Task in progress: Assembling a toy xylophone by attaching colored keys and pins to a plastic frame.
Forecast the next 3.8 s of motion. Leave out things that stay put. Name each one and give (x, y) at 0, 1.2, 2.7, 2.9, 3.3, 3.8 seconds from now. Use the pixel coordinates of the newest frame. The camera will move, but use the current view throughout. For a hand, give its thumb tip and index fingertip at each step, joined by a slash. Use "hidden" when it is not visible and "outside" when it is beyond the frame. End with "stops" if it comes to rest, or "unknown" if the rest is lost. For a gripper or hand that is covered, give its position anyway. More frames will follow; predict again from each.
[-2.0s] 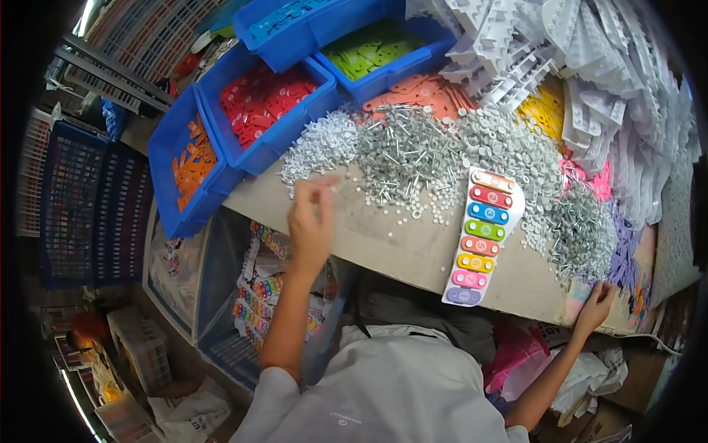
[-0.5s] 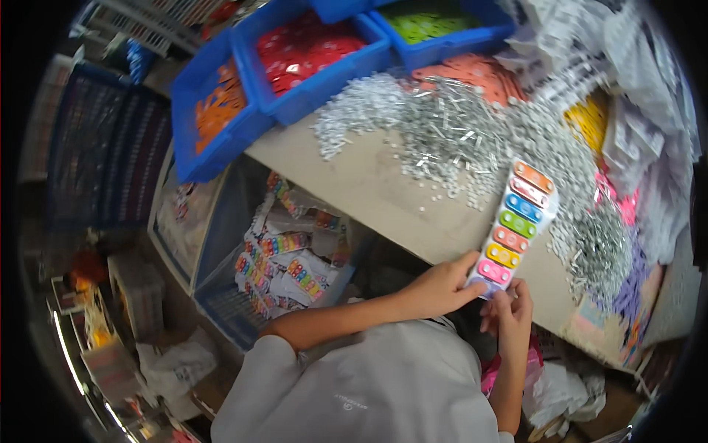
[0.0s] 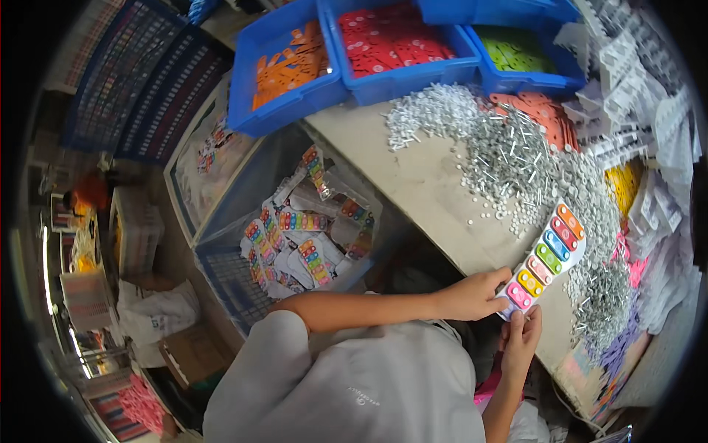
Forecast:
toy xylophone with colored keys: (545, 260) (231, 264) hidden hidden hidden hidden
white plastic xylophone frame: hidden hidden (612, 152) (612, 151) (616, 160) (626, 181)
left hand: (507, 302)/(505, 285) (240, 264)/(233, 274) (494, 257)/(500, 252) stops
right hand: (515, 310)/(518, 316) (429, 290)/(429, 283) (601, 155)/(602, 156) (605, 155)/(609, 155) (615, 168)/(627, 168) (620, 194)/(621, 185)

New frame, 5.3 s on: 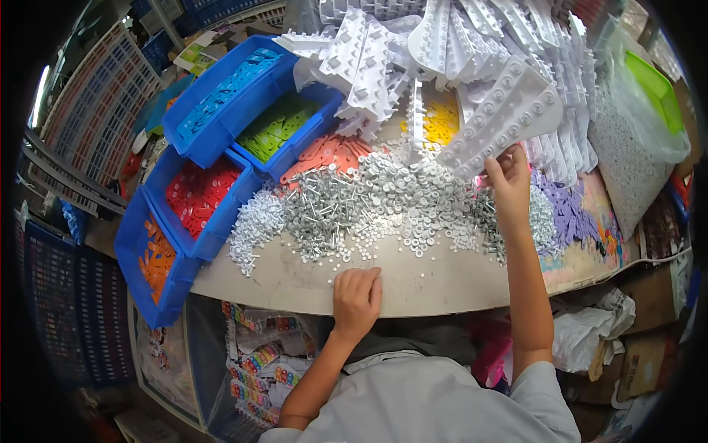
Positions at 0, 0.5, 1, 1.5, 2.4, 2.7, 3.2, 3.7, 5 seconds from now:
white plastic xylophone frame: (503, 117) (444, 198) (468, 170) (442, 207) (408, 255) stops
left hand: (376, 280)/(377, 272) (406, 280)/(417, 264) (394, 245)/(397, 237) (369, 220)/(368, 216) (370, 224)/(369, 213) (379, 238)/(380, 220) (360, 234)/(357, 230) (364, 221)/(361, 211) (366, 212)/(365, 209)
right hand: (489, 156)/(494, 144) (444, 248)/(448, 240) (455, 224)/(463, 219) (449, 252)/(451, 243) (494, 255)/(493, 248) (493, 249)/(494, 243) (448, 217)/(448, 212) (414, 208)/(415, 202) (425, 212)/(419, 204)

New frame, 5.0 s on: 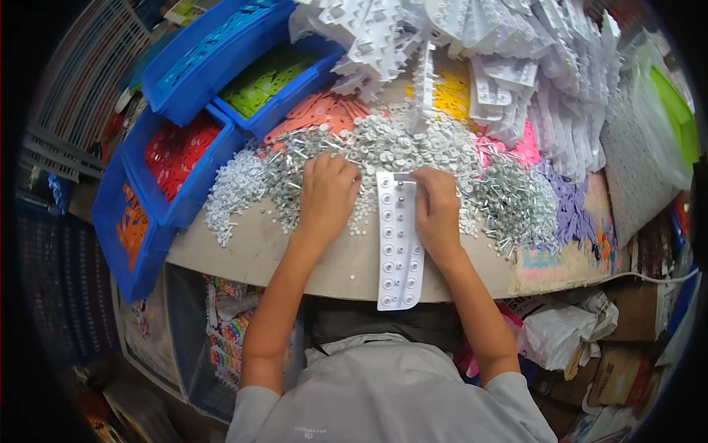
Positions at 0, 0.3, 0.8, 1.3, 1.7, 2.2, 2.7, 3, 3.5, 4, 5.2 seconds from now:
left hand: (355, 181)/(356, 178) (348, 194)/(356, 189) (357, 183)/(367, 169) (403, 211)/(401, 204) (403, 209)/(400, 203) (387, 202)/(387, 197) (352, 192)/(356, 188) (353, 193)/(360, 188) (357, 186)/(360, 178) (385, 255)/(382, 242) (409, 268)/(405, 261)
right hand: (422, 188)/(416, 178) (480, 214)/(478, 206) (488, 229)/(483, 224) (433, 226)/(436, 218) (416, 227)/(418, 224) (408, 235)/(409, 229) (483, 230)/(490, 236) (479, 237)/(487, 243) (461, 245)/(464, 239) (412, 254)/(410, 246) (469, 232)/(475, 224)

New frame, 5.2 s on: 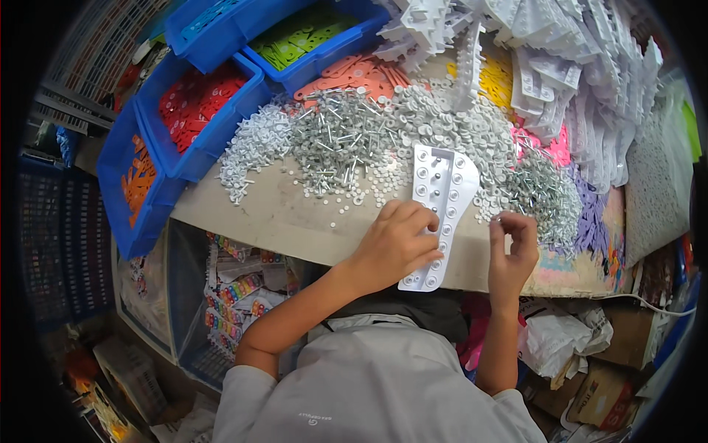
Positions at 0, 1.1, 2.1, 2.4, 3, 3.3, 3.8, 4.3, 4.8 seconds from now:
left hand: (435, 250)/(433, 243) (416, 255)/(420, 244) (396, 197)/(393, 188) (402, 152)/(402, 147) (419, 152)/(418, 145) (425, 156)/(424, 152) (426, 156)/(422, 151) (409, 161)/(407, 156) (407, 152)/(406, 144)
right hand: (499, 222)/(506, 215) (445, 262)/(440, 252) (483, 205)/(487, 205) (478, 203)/(482, 201) (475, 159)/(475, 155) (463, 163)/(463, 160) (464, 161)/(467, 159) (495, 173)/(499, 167) (491, 197)/(492, 189)

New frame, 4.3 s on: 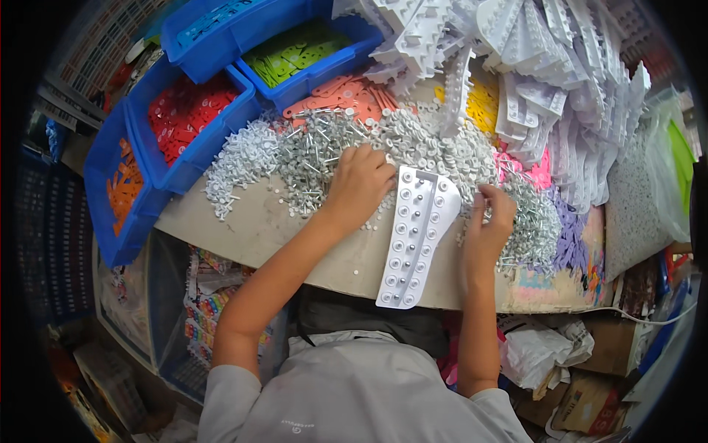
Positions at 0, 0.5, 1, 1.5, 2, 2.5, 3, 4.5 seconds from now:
left hand: (391, 182)/(390, 178) (391, 174)/(390, 166) (405, 194)/(403, 190) (408, 194)/(403, 188) (391, 185)/(392, 176) (383, 178)/(388, 171) (389, 194)/(387, 189) (393, 178)/(394, 173)
right hand: (476, 195)/(480, 190) (471, 218)/(472, 210) (451, 205)/(453, 200) (441, 200)/(445, 197) (466, 216)/(466, 210) (454, 225)/(460, 222) (456, 222)/(458, 216) (467, 239)/(469, 236)

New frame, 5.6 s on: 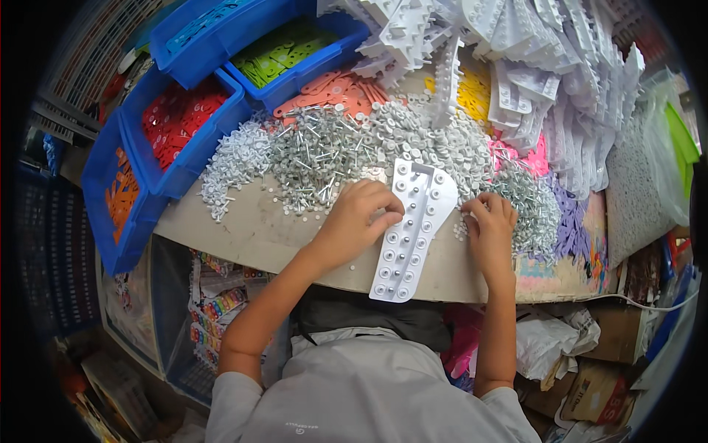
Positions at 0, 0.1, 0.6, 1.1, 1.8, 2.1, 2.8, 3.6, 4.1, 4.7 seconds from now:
left hand: (395, 219)/(395, 211) (395, 224)/(394, 217) (396, 224)/(393, 216) (387, 170)/(386, 165) (386, 198)/(384, 189) (393, 233)/(391, 227) (393, 239)/(392, 232) (386, 181)/(387, 175) (389, 250)/(391, 243) (391, 261)/(386, 254)
right hand: (471, 218)/(469, 212) (470, 217)/(469, 211) (434, 230)/(435, 223) (430, 231)/(432, 226) (475, 236)/(479, 235) (469, 237)/(474, 235) (421, 246)/(428, 241) (475, 227)/(476, 222) (446, 251)/(446, 244) (420, 265)/(424, 259)

